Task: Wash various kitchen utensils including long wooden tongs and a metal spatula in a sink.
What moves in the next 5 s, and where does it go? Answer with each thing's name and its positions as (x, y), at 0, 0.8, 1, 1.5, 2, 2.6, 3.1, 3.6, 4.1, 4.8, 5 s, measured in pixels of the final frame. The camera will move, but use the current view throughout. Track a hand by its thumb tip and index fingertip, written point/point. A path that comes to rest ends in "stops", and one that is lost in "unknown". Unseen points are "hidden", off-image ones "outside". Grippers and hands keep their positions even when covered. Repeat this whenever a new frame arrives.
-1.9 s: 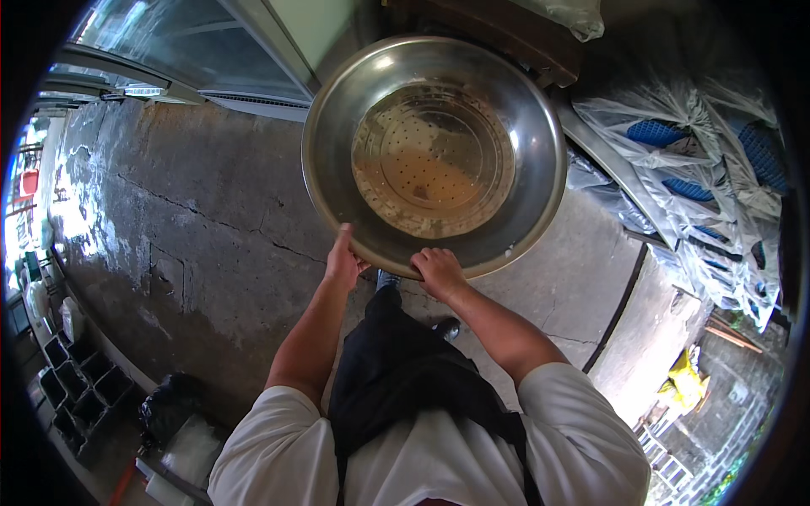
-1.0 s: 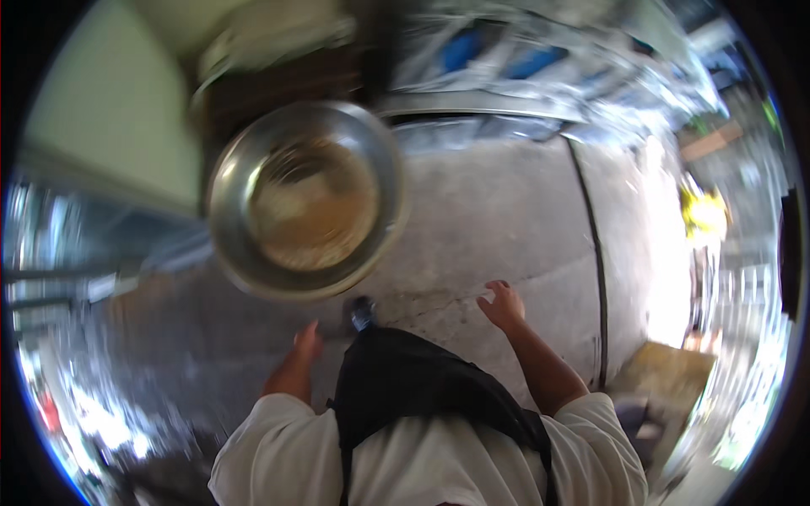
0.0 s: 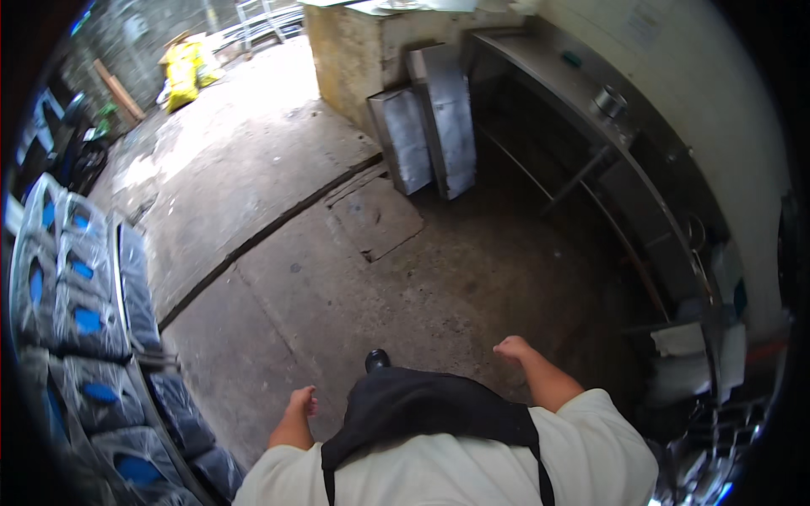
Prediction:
steel mixing bowl: outside outside outside outside outside outside outside (438, 31) (445, 219) (406, 410) (396, 449)
white plastic jug scoop: hidden outside outside outside outside outside outside (451, 17) (466, 213) (418, 419) (407, 463)
pink plastic cup: hidden outside outside outside outside outside outside outside (482, 148) (401, 461) outside
metal whisk: hidden outside outside outside outside outside outside outside (457, 142) (356, 371) (339, 428)
left hand: (314, 386)/(315, 395) (418, 234)/(410, 245) (399, 216)/(391, 224) (427, 138)/(425, 145) (465, 212)/(466, 222) (472, 171)/(471, 179) (467, 6)/(462, 18) (457, 55)/(448, 58) (502, 235)/(485, 244) (474, 392)/(462, 402) (459, 429)/(446, 437)
right hand: (491, 350)/(497, 355) (554, 216)/(559, 219) (537, 143)/(541, 145) outside outside outside outside (480, 39)/(481, 37) (432, 128)/(417, 126) (356, 420)/(344, 424) (349, 474)/(338, 473)

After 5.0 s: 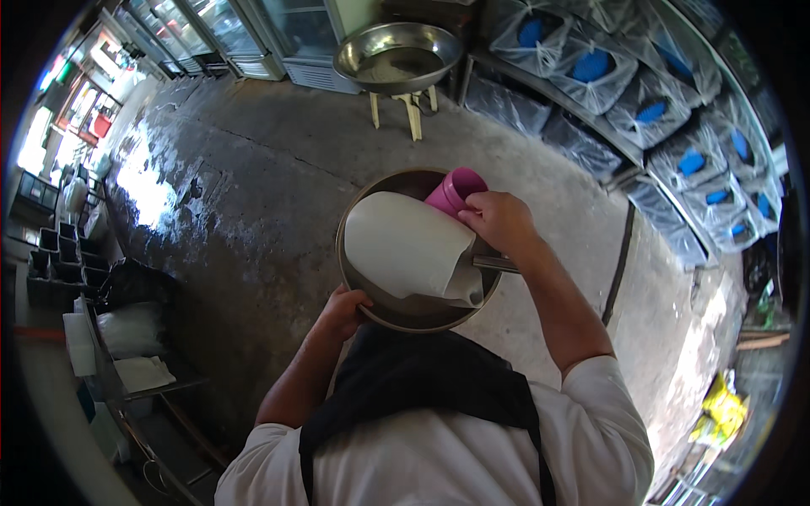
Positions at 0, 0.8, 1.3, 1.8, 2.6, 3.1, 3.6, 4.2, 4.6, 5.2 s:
steel mixing bowl: (419, 250) (359, 85) (335, 86) (339, 71) (329, 74) (344, 90) (323, 90) (219, 136) (196, 128) (259, 114)
white plastic jug scoop: (410, 248) (352, 77) (336, 69) (337, 58) (331, 61) (344, 68) (320, 60) (264, 49) (288, 9) (380, 33)
pink plastic cup: (457, 192) (477, 64) (426, 77) (412, 41) stops
metal whisk: (494, 263) (421, 103) (394, 94) (378, 59) (423, 44) (413, 72) (398, 64) stops
left hand: (368, 299)/(375, 283) (322, 122)/(325, 120) (316, 107)/(316, 109) (320, 102)/(323, 101) (314, 106)/(317, 105) (326, 113)/(328, 114) (316, 122)/(314, 124) (193, 159)/(182, 152) (167, 140)/(160, 131) (224, 117)/(217, 115)
right hand: (466, 218)/(476, 213) (486, 68)/(486, 71) (432, 78)/(431, 79) (386, 49)/(396, 51) (442, 48)/(452, 51) (436, 75)/(439, 77) (349, 76)/(356, 81) (309, 39)/(299, 50) outside/(300, 0) (389, 35)/(388, 40)

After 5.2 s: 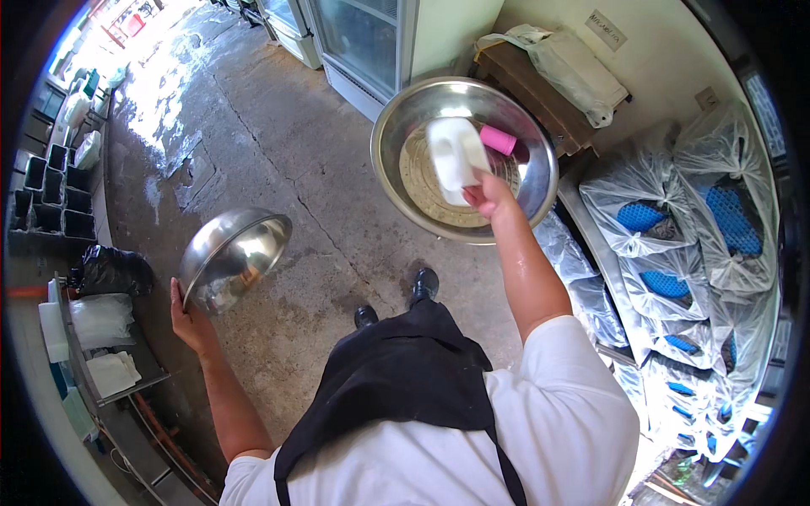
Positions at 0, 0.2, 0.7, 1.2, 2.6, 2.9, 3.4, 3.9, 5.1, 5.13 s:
steel mixing bowl: (235, 259) (250, 252) (268, 217) (340, 178) (458, 140) (444, 153) (444, 153) hidden hidden hidden
white plastic jug scoop: (458, 158) (499, 180) (496, 177) (506, 161) (506, 161) (506, 161) hidden hidden hidden hidden
left hand: (183, 292)/(173, 280) (196, 275)/(186, 260) (219, 221)/(210, 197) (290, 182)/(289, 159) (364, 325)/(346, 322) (348, 357)/(333, 357) (321, 419)/(318, 419) (316, 477)/(323, 473) (165, 499)/(162, 503) (166, 501)/outside
right hand: (470, 166)/(464, 167) (492, 187)/(492, 188) (492, 201)/(499, 208) (431, 186)/(408, 218) (488, 174)/(480, 172) (478, 168)/(473, 187) (431, 209)/(440, 212) (244, 277)/(248, 276) (133, 471)/(133, 468) (132, 471)/(132, 468)

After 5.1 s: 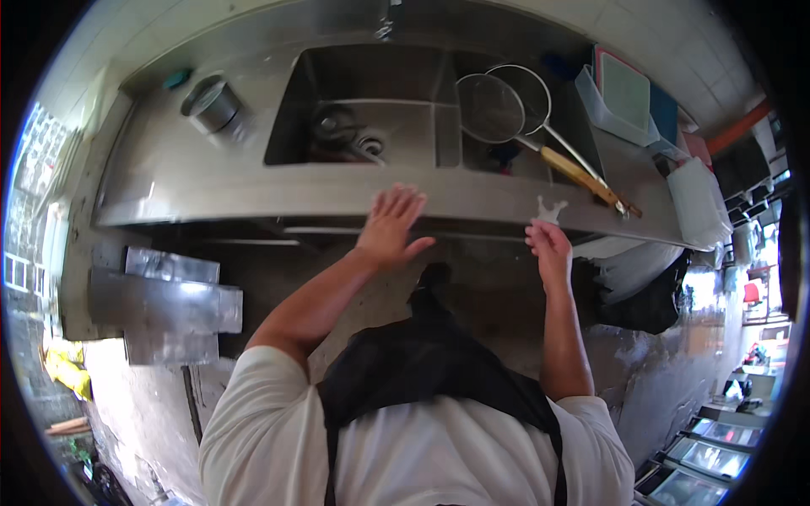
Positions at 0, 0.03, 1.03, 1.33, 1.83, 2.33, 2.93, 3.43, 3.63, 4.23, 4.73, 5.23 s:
bunch of long-handled mesh strainers: (525, 133) (525, 133) (511, 138) (512, 138) (554, 117) (476, 107) (421, 122) (387, 115) (396, 111) stops
long wooden stick: hidden hidden (354, 184) (354, 184) (354, 184) (354, 184) (354, 184) (354, 184) (354, 184) (354, 184) (343, 189) (343, 140)
long wooden stick: hidden hidden (360, 180) (360, 180) (360, 180) (360, 180) (360, 180) (360, 180) (360, 180) (360, 180) (346, 186) (347, 136)
left hand: (430, 245)/(424, 201) (421, 234)/(413, 191) (536, 146)/(526, 176) (541, 152)/(545, 161) (587, 150)/(585, 160) (507, 122)/(518, 141) (453, 136)/(457, 144) (410, 162)/(416, 160) (348, 148)/(352, 145) (287, 152)/(292, 155) (290, 165)/(292, 165) (311, 145)/(314, 138)
right hand: (534, 230)/(533, 223) (534, 216)/(533, 210) (555, 164)/(557, 177) (557, 167)/(554, 171) (599, 177)/(598, 169) (526, 170)/(529, 160) (444, 143)/(454, 149) (372, 137)/(378, 135) (370, 178)/(374, 174) (388, 190)/(382, 171) (372, 189)/(371, 186) (357, 146)/(360, 140)

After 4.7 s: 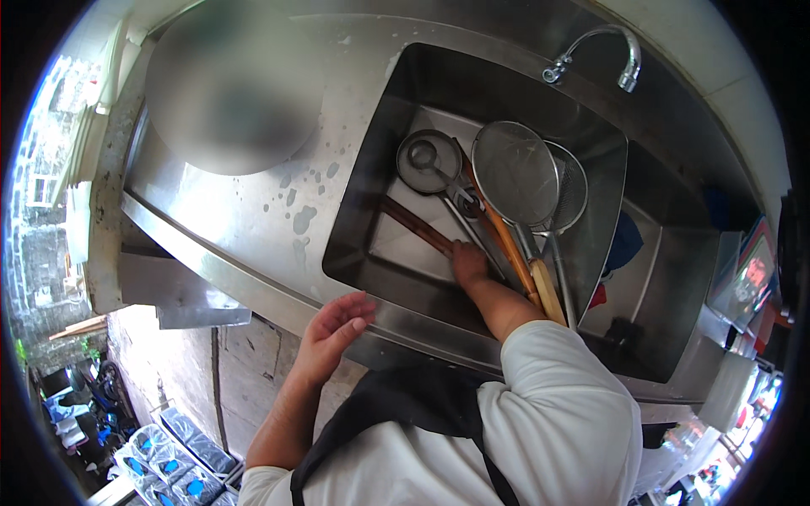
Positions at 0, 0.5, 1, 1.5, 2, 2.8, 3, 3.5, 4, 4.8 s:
long wooden stick: (424, 230) (442, 199) (590, 189) (548, 80) (571, 118) (535, 43) (532, 48) (588, 141) (600, 144) outside
long wooden stick: (428, 225) (449, 192) (599, 182) (556, 77) (576, 108) (538, 42) (538, 45) (596, 130) (608, 142) outside
left hand: (361, 322)/(364, 295) (397, 299)/(404, 268) (539, 144)/(558, 115) (560, 111)/(556, 100) (600, 121)/(607, 135) (599, 121)/(598, 129) (599, 121)/(601, 130) (575, 90)/(595, 106) (606, 79)/(610, 99) (550, 21)/(545, 17)
right hand: (458, 253)/(458, 246) (460, 237)/(466, 222) (605, 289)/(616, 264) (574, 151)/(582, 130) (621, 214)/(641, 185) (586, 150)/(591, 141) (594, 152)/(602, 150) (611, 247)/(623, 235) (616, 268)/(626, 251) (568, 98)/(583, 79)

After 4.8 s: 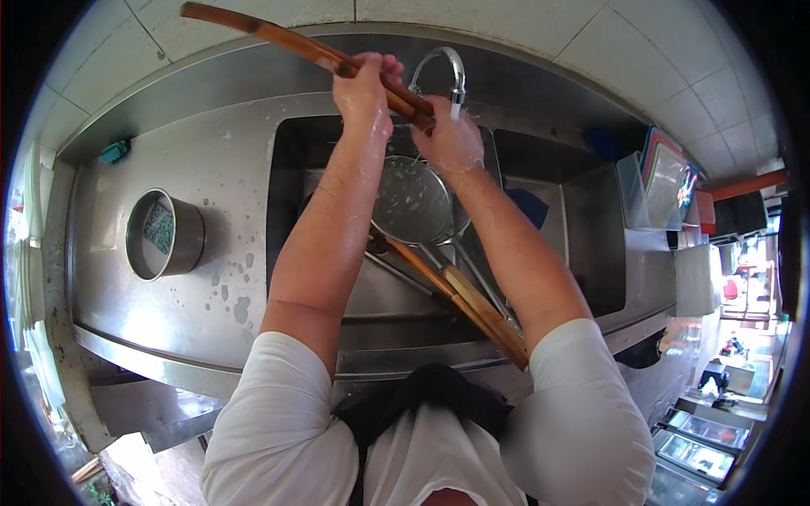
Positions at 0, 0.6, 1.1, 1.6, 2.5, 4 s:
long wooden stick: (323, 54) (522, 220) (519, 236) (391, 262) (300, 302) (401, 264)
long wooden stick: (327, 52) (529, 211) (524, 229) (450, 255) hidden (474, 329)
green scouring sponge: (158, 226) (158, 226) (158, 226) (158, 226) (161, 226) (401, 253)
left hand: (388, 66)/(383, 65) (378, 105)/(395, 113) (464, 191)/(464, 205) (416, 287)/(421, 285) (296, 335)/(309, 330) (373, 324)/(367, 302)
right hand: (422, 126)/(431, 103) (594, 286)/(600, 279) (573, 309)/(586, 297) (494, 299)/(502, 300) (158, 254)/(152, 248) (376, 266)/(389, 249)

